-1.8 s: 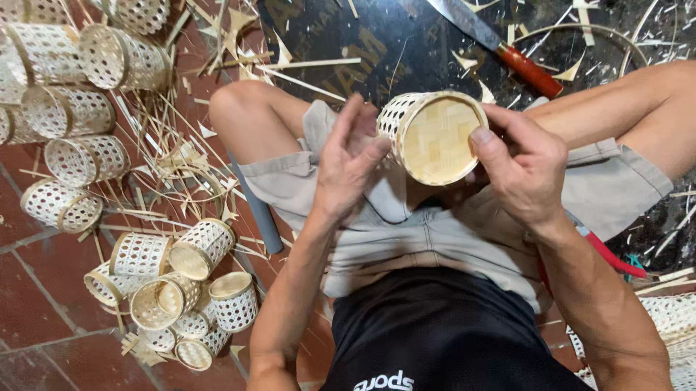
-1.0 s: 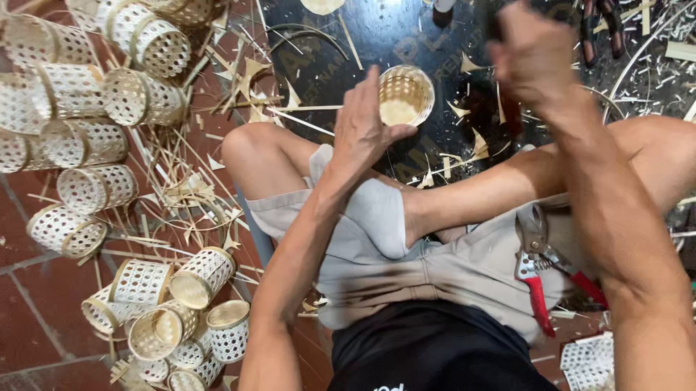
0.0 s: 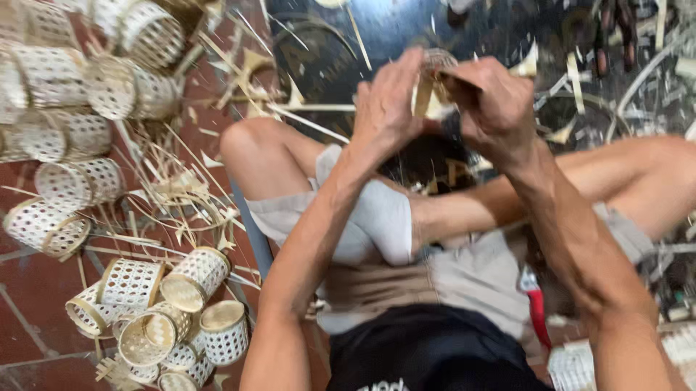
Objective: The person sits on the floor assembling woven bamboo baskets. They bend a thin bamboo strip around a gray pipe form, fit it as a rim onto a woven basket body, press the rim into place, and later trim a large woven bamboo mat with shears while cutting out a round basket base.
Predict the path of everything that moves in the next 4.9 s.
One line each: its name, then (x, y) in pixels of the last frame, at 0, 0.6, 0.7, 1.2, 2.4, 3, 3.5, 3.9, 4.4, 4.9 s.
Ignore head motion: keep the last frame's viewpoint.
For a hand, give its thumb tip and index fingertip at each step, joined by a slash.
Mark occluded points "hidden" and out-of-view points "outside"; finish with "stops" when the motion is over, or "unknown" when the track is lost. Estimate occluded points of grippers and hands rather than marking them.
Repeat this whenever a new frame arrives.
small woven bamboo basket: (435, 85) (422, 85) (420, 85) (422, 81) (449, 61) (449, 78) (450, 81) (453, 87) (467, 83) (467, 77)
knife with red-orange handle: (455, 83) (451, 64) (449, 69) (453, 69) (515, 77) (516, 88) (489, 70) (544, 94) (482, 90) (569, 45)
left hand: (434, 128)/(416, 48) (421, 121)/(406, 41) (423, 119)/(405, 39) (423, 119)/(406, 38) (422, 101)/(421, 34) (443, 115)/(430, 36) (444, 96)/(436, 37) (448, 129)/(441, 37) (448, 105)/(453, 39) (459, 117)/(451, 36)
right hand: (454, 79)/(453, 74) (437, 62)/(442, 66) (440, 66)/(441, 68) (447, 69)/(448, 72) (520, 68)/(517, 71) (514, 72)/(516, 79) (473, 64)/(484, 68) (547, 79)/(544, 87) (494, 79)/(491, 81) (620, 52)/(626, 54)

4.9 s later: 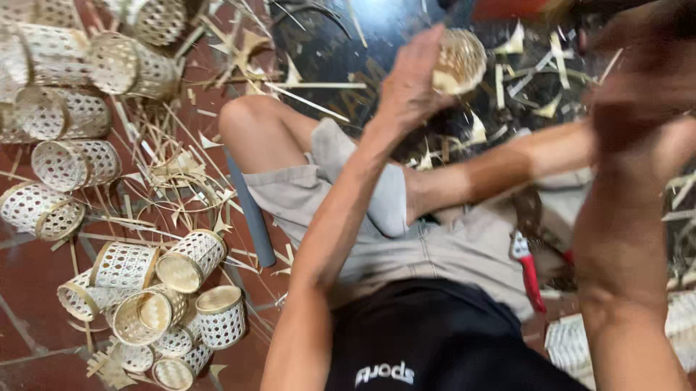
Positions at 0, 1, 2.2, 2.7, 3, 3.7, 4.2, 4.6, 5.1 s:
small woven bamboo basket: (457, 63) (529, 278) (411, 137) (410, 142) (415, 154) (396, 75) (397, 75) (402, 75) (405, 78)
knife with red-orange handle: (549, 7) (474, 80) (488, 85) (488, 85) (488, 85) (488, 85) (497, 78) (520, 73) (520, 73)
thin bamboo ring: hidden (505, 242) (410, 131) (408, 147) (410, 159) (394, 74) (395, 74) (400, 73) (406, 71)
left hand: (451, 104)/(440, 23) (486, 283)/(433, 222) (416, 183)/(357, 93) (418, 203)/(360, 123) (400, 215)/(358, 137) (368, 69)/(362, 51) (371, 72)/(367, 63) (376, 72)/(372, 72) (384, 68)/(376, 65)
right hand: (597, 24)/(603, 24) (514, 55)/(510, 63) (494, 92)/(473, 97) (455, 144)/(458, 122) (453, 149)/(458, 132) (427, 39)/(423, 37) (467, 70)/(471, 76) (424, 68)/(428, 64) (421, 51)/(431, 46)

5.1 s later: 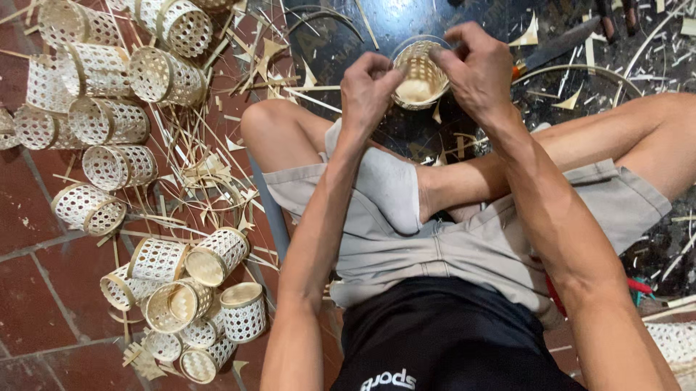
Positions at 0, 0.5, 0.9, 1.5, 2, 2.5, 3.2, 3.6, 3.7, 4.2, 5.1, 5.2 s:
curved flat bamboo strip: (579, 66) (579, 66) (579, 66) (579, 66) (579, 66) (579, 66) (579, 66) (579, 66) (579, 66) (579, 66) (528, 66) (464, 97)
left hand: (399, 68)/(391, 65) (395, 88)/(400, 75) (386, 83)/(385, 63) (391, 77)/(384, 55) (394, 67)/(395, 62) (414, 30)/(415, 20) (406, 31)/(423, 35) (399, 35)/(409, 28) (391, 48)/(391, 36) (374, 84)/(370, 80) (428, 104)/(433, 88) (444, 101)/(459, 85)
right hand: (436, 49)/(446, 44) (467, 58)/(457, 35) (455, 66)/(452, 49) (440, 54)/(437, 45) (432, 46)/(432, 46) (436, 33)/(441, 37) (440, 31)/(441, 40) (443, 30)/(446, 42) (456, 33)/(456, 43) (423, 78)/(429, 78) (567, 70)/(565, 53) (506, 117)/(503, 103)

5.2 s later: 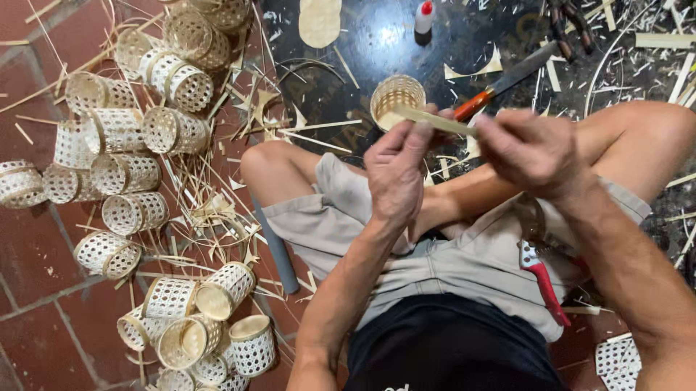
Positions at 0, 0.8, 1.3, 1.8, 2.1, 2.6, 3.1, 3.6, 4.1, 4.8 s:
curved flat bamboo strip: (440, 122) (358, 178) (373, 161) (360, 186) (359, 195) (355, 198) (354, 201) (382, 214) (328, 167) (341, 184)
dark metal pliers: (568, 22) (568, 27) (568, 29) (458, 191) (451, 207) (438, 209) (438, 225) (477, 211) (473, 163) (436, 198)
left hand: (422, 127)/(434, 111) (377, 191)/(383, 183) (399, 168)/(407, 158) (416, 187)/(419, 178) (413, 206)/(411, 194) (405, 207)/(401, 201) (406, 220)/(399, 217) (302, 182)/(322, 166) (291, 179)/(308, 165) (404, 189)/(401, 185)

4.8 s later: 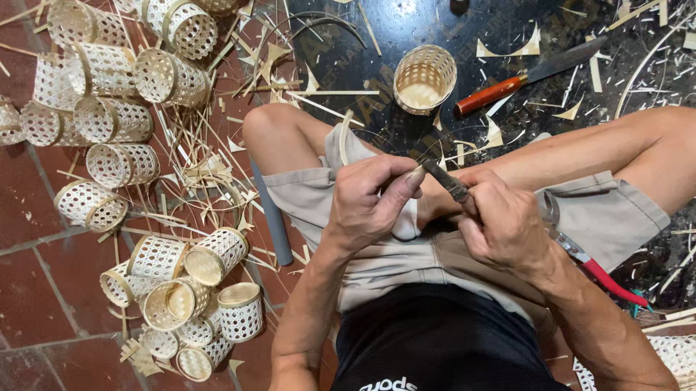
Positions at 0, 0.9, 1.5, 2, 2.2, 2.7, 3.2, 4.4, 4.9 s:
curved flat bamboo strip: (350, 161) (358, 154) (358, 158) (337, 145) (321, 145) (417, 124) (448, 129) (431, 65) (422, 66)
dark metal pliers: (455, 189) (440, 187) (433, 202) (448, 142) (572, 40) (623, 29) stops
left hand: (418, 174)/(415, 170) (398, 173)/(402, 166) (393, 185)/(394, 181) (330, 170)/(329, 169) (280, 167)/(284, 162) (256, 139)/(271, 147) (388, 174)/(393, 167) (409, 142)/(413, 126) (409, 139)/(410, 127)
right hand: (464, 209)/(466, 193) (452, 209)/(445, 186) (454, 237)/(422, 214) (441, 178)/(453, 164) (569, 70)/(571, 54) (540, 79)/(524, 72) (533, 153)/(520, 144) (431, 120)/(437, 120) (433, 128)/(438, 112)

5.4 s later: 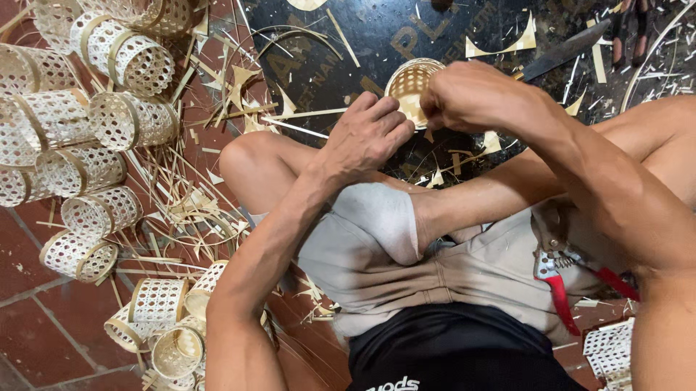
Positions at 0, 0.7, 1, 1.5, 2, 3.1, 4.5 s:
small woven bamboo basket: (413, 91) (409, 94) (409, 95) (410, 92) (385, 207) (381, 192) (386, 195)
curved flat bamboo strip: (412, 61) (411, 64) (411, 65) (411, 63) (376, 173) (377, 162) (378, 167)
left hand: (402, 147)/(405, 128) (399, 128)/(399, 125) (403, 131)/(399, 127) (406, 135)/(403, 123) (378, 256)/(388, 227) (387, 224)/(382, 208) (388, 239)/(395, 227)
right hand: (435, 125)/(431, 114) (433, 126)/(433, 120) (431, 128)/(429, 118) (429, 126)/(425, 117) (429, 239)/(416, 223) (409, 209)/(408, 200) (421, 224)/(404, 212)

